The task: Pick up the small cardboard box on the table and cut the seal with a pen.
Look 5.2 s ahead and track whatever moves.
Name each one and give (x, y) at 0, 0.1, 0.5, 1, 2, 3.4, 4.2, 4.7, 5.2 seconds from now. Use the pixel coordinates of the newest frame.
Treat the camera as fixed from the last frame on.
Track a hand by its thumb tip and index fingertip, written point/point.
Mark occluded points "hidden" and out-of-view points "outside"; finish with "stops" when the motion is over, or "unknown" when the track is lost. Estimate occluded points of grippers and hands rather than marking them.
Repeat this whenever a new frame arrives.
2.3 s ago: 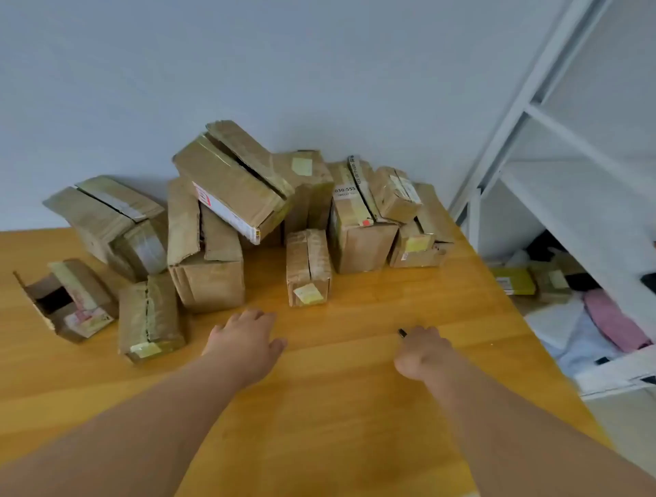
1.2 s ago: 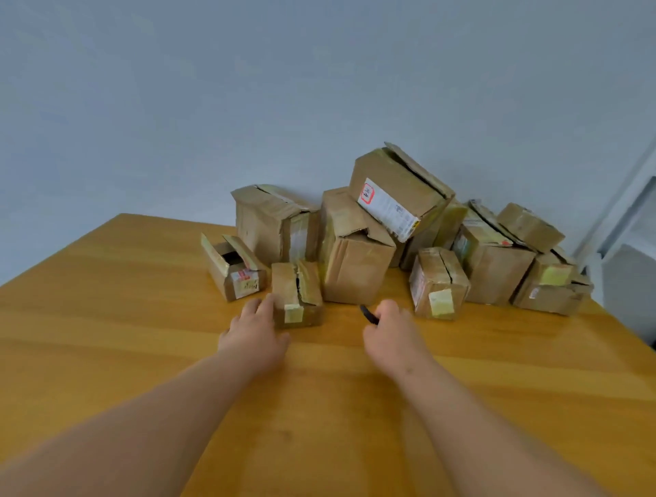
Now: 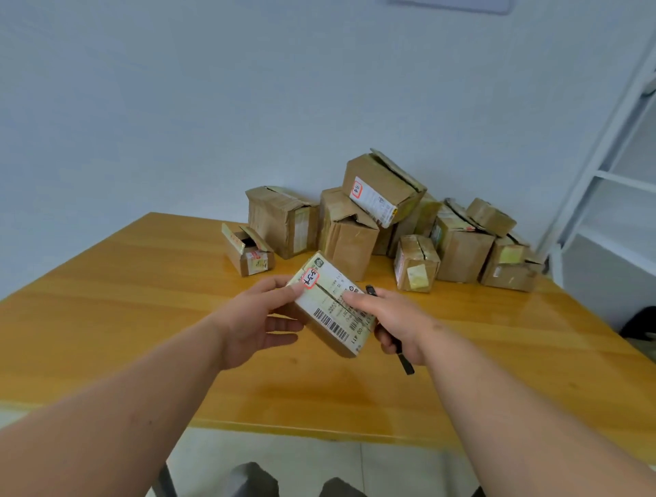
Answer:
black pen: (391, 333) (392, 335) (396, 340) (405, 340) (411, 366) (388, 354) (380, 358) (387, 332) (360, 319)
small cardboard box with white label and yellow note: (330, 305) (331, 310) (337, 335) (338, 350) (331, 352) (326, 354) (325, 353) (327, 352) (332, 370)
left hand: (305, 289)/(308, 289) (307, 294)/(313, 291) (313, 344)/(301, 302) (328, 376)/(326, 311) (356, 378)/(355, 323) (352, 372)/(352, 317) (350, 371)/(351, 318) (356, 370)/(347, 313) (301, 385)/(324, 322)
right hand: (343, 292)/(347, 303) (344, 297)/(350, 309) (342, 321)/(356, 330) (371, 324)/(382, 316) (399, 353)/(388, 357) (386, 350)/(374, 354) (387, 361)/(375, 367) (389, 340)/(382, 341) (353, 324)/(352, 321)

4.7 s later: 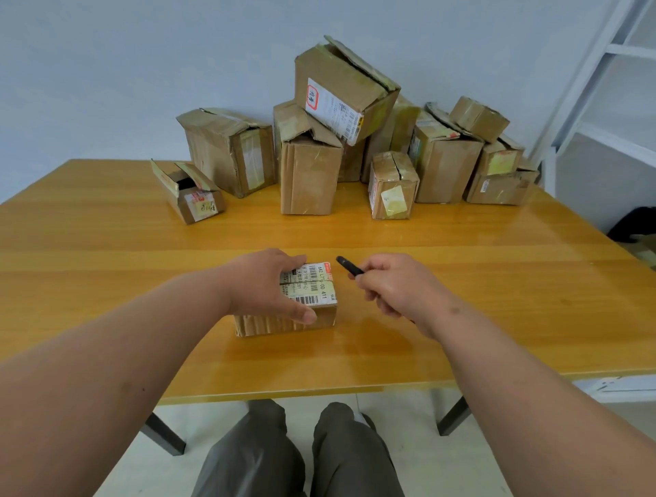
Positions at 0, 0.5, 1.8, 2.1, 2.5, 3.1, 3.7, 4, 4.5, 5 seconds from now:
black pen: (355, 270) (323, 259) (344, 285) (342, 285) (334, 297) (341, 283) (341, 281) (347, 276) (346, 279) (343, 284)
small cardboard box with white label and yellow note: (289, 299) (294, 319) (284, 304) stops
left hand: (319, 318)/(309, 252) (253, 344)/(280, 267) (305, 325)/(306, 261) stops
right hand: (357, 279)/(349, 281) (314, 265)/(315, 261) (347, 287)/(341, 289) (345, 287)/(339, 284) (340, 298)/(330, 295) (345, 284)/(337, 282) (344, 282)/(336, 284) (362, 285)/(350, 288) (355, 280)/(357, 293) (352, 284)/(349, 300)

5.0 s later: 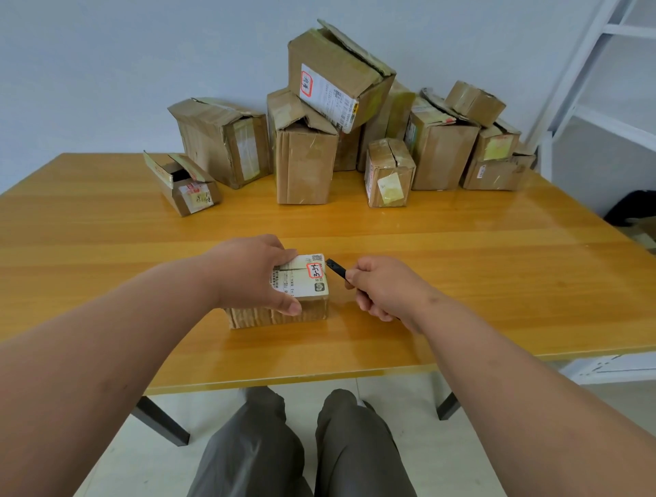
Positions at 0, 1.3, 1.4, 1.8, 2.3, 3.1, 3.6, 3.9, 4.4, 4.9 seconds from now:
black pen: (341, 272) (397, 289) (386, 279) (289, 247) (233, 261) (218, 266) (230, 272) (277, 273) (318, 266) (314, 240)
small cardboard box with white label and yellow note: (282, 292) (283, 291) (277, 294) (266, 290) (264, 290) (264, 292) (266, 293) (266, 288) (270, 288) (273, 290)
left hand: (305, 309)/(301, 246) (301, 317)/(299, 240) (293, 321)/(292, 237) (253, 318)/(247, 247) (235, 320)/(239, 254) (237, 319)/(237, 253) (236, 321)/(236, 251) (235, 324)/(238, 252) (237, 326)/(241, 254) (259, 309)/(253, 245)
right hand: (350, 271)/(347, 287) (378, 277)/(374, 290) (376, 265)/(371, 278) (301, 246)/(304, 264) (240, 247)/(253, 262) (226, 250)/(241, 265) (241, 258)/(251, 266) (294, 253)/(303, 270) (324, 250)/(336, 262) (310, 256)/(320, 270)

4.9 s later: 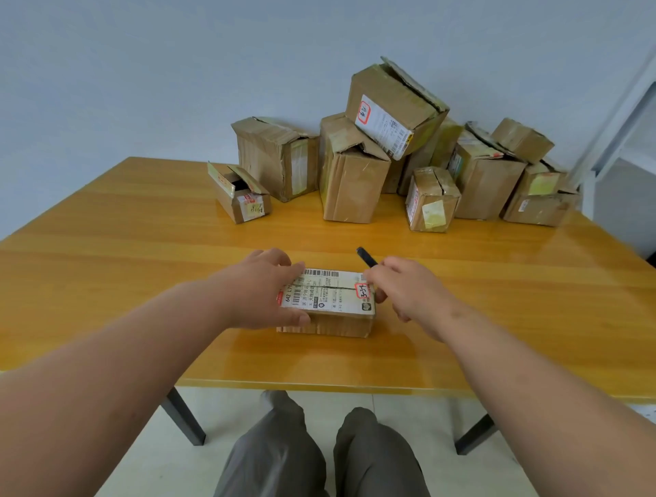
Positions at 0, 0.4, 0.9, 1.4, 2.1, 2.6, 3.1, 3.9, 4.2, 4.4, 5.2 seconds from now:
black pen: (368, 258) (372, 272) (373, 268) (368, 273) (370, 265) (342, 266) (389, 279) (402, 254) (396, 277) (390, 291) (386, 242)
small cardboard box with white label and yellow note: (326, 301) (325, 301) (327, 302) (327, 302) (325, 296) (319, 303) (325, 293) (319, 254) (311, 283) (318, 295) (324, 262)
left hand: (314, 318)/(308, 257) (311, 311)/(322, 278) (309, 313)/(319, 285) (324, 312)/(326, 288) (314, 289)/(308, 308) (312, 311)/(320, 291) (315, 317)/(310, 269) (285, 263)/(274, 187) (287, 248)/(271, 255) (292, 266)/(290, 242) (312, 273)/(307, 246)
right hand: (365, 273)/(370, 287) (366, 282)/(362, 288) (371, 280)/(358, 280) (359, 293)/(372, 296) (343, 280)/(367, 289) (334, 288)/(357, 290) (378, 283)/(367, 262) (372, 260)/(371, 246) (369, 275)/(361, 266) (359, 258)/(358, 277) (363, 274)/(362, 245)

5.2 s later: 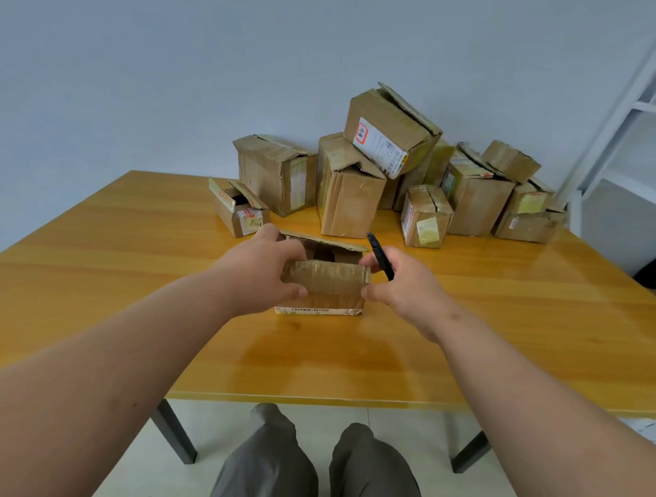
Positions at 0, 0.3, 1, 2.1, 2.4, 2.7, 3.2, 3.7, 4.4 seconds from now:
black pen: (381, 257) (398, 259) (343, 236) (335, 332) (340, 323) (346, 327) (341, 311) (319, 320) (294, 291)
small cardboard box with white label and yellow note: (322, 277) (323, 277) (321, 278) (292, 304) (307, 325) (309, 327) (295, 318) (285, 318) (281, 318)
left hand: (310, 287)/(305, 261) (312, 274)/(306, 276) (317, 280)/(297, 241) (244, 271)/(245, 279) (266, 317)/(296, 297) (312, 337)/(299, 294) (318, 320)/(304, 282) (299, 337)/(298, 282) (291, 318)/(276, 277)
right hand: (359, 289)/(359, 261) (370, 251)/(369, 258) (333, 267)/(344, 257) (313, 343)/(303, 307) (328, 333)/(321, 297) (337, 340)/(327, 302) (327, 325)/(319, 302) (320, 317)/(304, 287) (301, 290)/(296, 290)

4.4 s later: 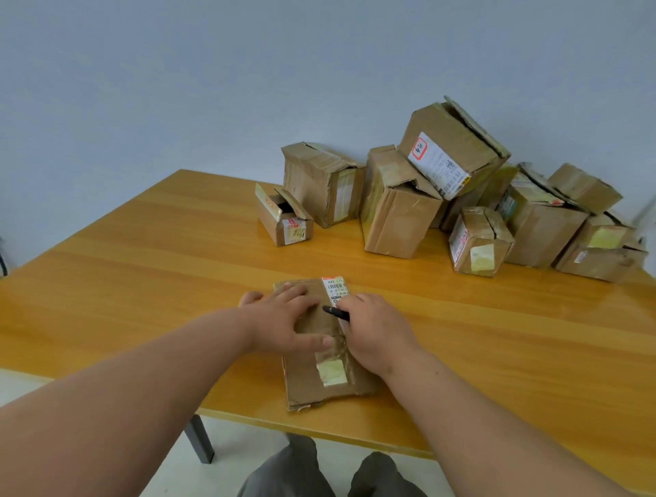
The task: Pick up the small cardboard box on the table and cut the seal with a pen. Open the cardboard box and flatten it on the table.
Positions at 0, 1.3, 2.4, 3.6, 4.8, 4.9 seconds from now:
black pen: (337, 313) (303, 306) (302, 185) (416, 299) (446, 316) (446, 316)
small cardboard box with white label and yellow note: (324, 342) (286, 306) (238, 258) (249, 261) stops
small open cardboard box with red-marked label: (284, 215) (284, 215) (282, 191) (348, 322) (354, 316) (355, 317)
left hand: (334, 343)/(318, 294) (294, 325)/(281, 278) (256, 274)/(248, 240) (334, 322)/(343, 299) (334, 342)/(327, 297) (331, 335)/(325, 294)
right hand: (345, 313)/(338, 310) (314, 299)/(300, 286) (307, 193)/(306, 189) (387, 316)/(397, 314) (413, 304)/(410, 280) (413, 298)/(412, 282)

